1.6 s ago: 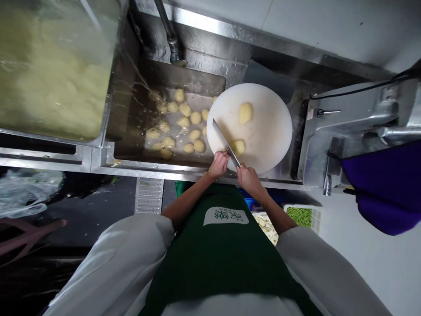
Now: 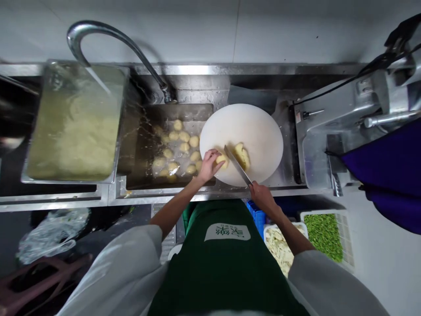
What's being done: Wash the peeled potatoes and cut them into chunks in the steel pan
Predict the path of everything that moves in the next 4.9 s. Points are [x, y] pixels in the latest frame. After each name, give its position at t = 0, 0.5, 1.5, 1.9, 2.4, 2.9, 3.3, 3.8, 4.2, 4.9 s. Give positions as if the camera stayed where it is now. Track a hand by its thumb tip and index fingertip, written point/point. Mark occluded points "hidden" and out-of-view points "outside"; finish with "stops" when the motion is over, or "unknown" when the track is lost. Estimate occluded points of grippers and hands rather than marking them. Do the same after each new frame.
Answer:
steel cleaver: [238, 166] [228, 163] [238, 169] [235, 168] [234, 168] [230, 169] [230, 169] [229, 171] [227, 172] [227, 174]
left hand: [223, 161]/[222, 155] [222, 162]/[225, 161] [216, 167]/[217, 166] [216, 167]/[217, 167] [216, 167]/[217, 167] [221, 165]/[224, 168] [220, 165]/[223, 167] [218, 166]/[221, 168] [216, 168]/[220, 169] [216, 169]/[219, 169]
right hand: [250, 186]/[252, 189] [243, 182]/[245, 184] [250, 192]/[252, 194] [249, 192]/[250, 194] [246, 191]/[248, 194] [245, 192]/[246, 195] [243, 192]/[246, 195] stops

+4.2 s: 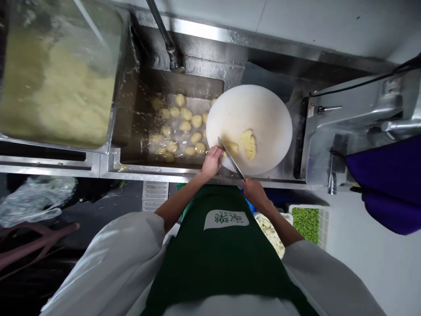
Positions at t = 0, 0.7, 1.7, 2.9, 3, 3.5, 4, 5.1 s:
steel cleaver: [232, 160] [232, 162] [231, 164] [251, 161] [258, 163] [283, 161] [257, 153] [73, 75]
peeled potato half: [248, 144] [248, 144] [248, 144] [248, 144] [248, 144] [248, 144] [259, 153] hidden
peeled potato half: [231, 149] [231, 149] [231, 149] hidden hidden [238, 149] [250, 143] hidden
left hand: [222, 154]/[225, 155] [221, 155]/[224, 156] [220, 157]/[222, 158] [219, 153]/[221, 141] [239, 168]/[245, 151] [240, 162]/[247, 138] [255, 164]/[257, 143] [47, 74]/[39, 74]
right hand: [245, 183]/[246, 186] [245, 185]/[247, 187] [244, 185]/[245, 187] [268, 185]/[270, 182] [270, 183]/[271, 176] [287, 184]/[287, 191] [252, 172]/[255, 178] [105, 108]/[112, 112]

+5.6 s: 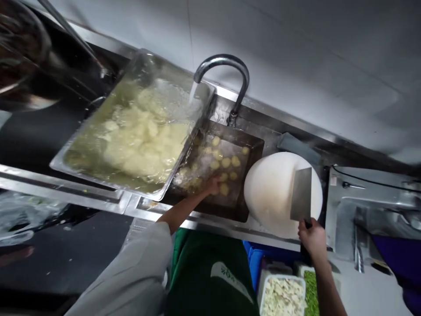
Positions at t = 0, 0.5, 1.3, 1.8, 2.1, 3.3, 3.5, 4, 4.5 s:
steel cleaver: [259, 185] [298, 206] [297, 205] [299, 204] [298, 204] [282, 195] [276, 183] [293, 196] [285, 195]
large peeled potato: hidden hidden [278, 190] [277, 188] [277, 188] [273, 200] [273, 201] [281, 199] [284, 204]
left hand: [221, 181]/[223, 178] [231, 173]/[231, 171] [279, 205]/[286, 200] [231, 191]/[233, 193] [218, 167]/[218, 164] [280, 201]/[279, 199] [278, 201]/[277, 199] [283, 203]/[283, 202] [284, 203]/[285, 204]

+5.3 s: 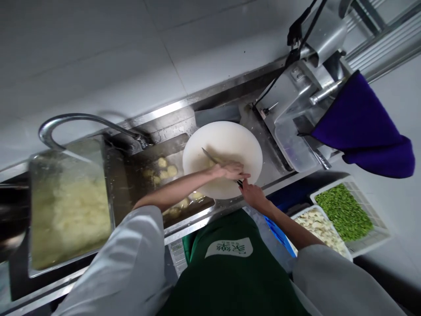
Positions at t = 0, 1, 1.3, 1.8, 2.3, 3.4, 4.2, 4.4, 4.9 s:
steel cleaver: [217, 162] [220, 161] [213, 172] [209, 170] [244, 163] [236, 163] [235, 165] [234, 165] [231, 168]
large peeled potato: hidden [217, 163] [217, 163] [217, 163] [221, 161] [224, 165] stops
right hand: [240, 188]/[245, 180] [238, 185]/[243, 184] [232, 194]/[236, 194] [228, 190]/[232, 189] [256, 188]/[261, 188] [249, 181]/[252, 182] [248, 184]/[251, 185] stops

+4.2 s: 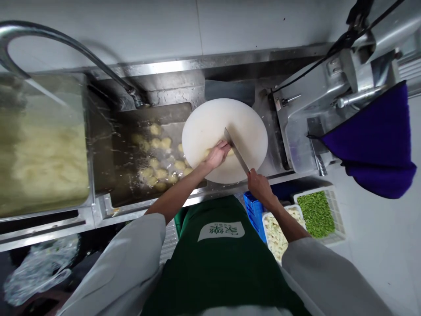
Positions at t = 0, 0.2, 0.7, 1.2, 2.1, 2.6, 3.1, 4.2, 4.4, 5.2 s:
steel cleaver: [237, 152] [237, 153] [233, 154] [232, 153] [232, 156] [230, 157] [228, 157] [237, 155] [234, 159] [228, 168]
peeled potato half: [208, 154] [208, 154] [208, 154] [208, 154] [208, 154] [208, 154] [208, 154] [208, 154] [211, 161] [206, 167]
left hand: [230, 149]/[231, 154] [229, 150]/[230, 154] [227, 150]/[229, 153] [224, 151]/[228, 153] [223, 152]/[225, 153] [221, 152]/[224, 153] [221, 152]/[222, 155] [204, 149]/[206, 149] [207, 159]/[212, 154] [208, 170]/[209, 161]
right hand: [247, 174]/[249, 175] [247, 175]/[248, 176] [246, 175]/[247, 177] [244, 176]/[245, 177] [242, 177]/[244, 178] [242, 178]/[244, 180] [241, 179]/[243, 180] [247, 180]/[249, 182] [247, 184]/[250, 185] [245, 189]/[246, 189]

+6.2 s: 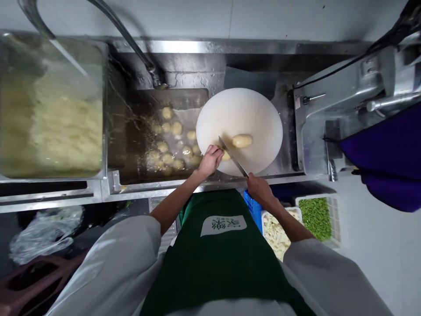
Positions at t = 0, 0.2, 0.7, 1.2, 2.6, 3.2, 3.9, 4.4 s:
steel cleaver: [234, 157] [230, 155] [230, 156] [225, 154] [220, 155] [219, 155] [216, 154] [240, 145]
peeled potato half: [224, 155] [224, 156] [223, 157] [224, 155] [225, 155] [225, 153] [225, 153] [227, 146]
left hand: [223, 155]/[225, 155] [224, 155]/[226, 155] [222, 155]/[225, 154] [219, 156]/[222, 155] [216, 158]/[219, 156] [215, 158]/[217, 156] [214, 158]/[216, 156] [229, 155]/[228, 155]
right hand: [247, 180]/[249, 181] [246, 179]/[247, 180] [242, 176]/[244, 178] [241, 178]/[242, 178] [237, 179]/[236, 177] [235, 178]/[236, 178] [232, 176]/[232, 176] [250, 169]/[252, 171]

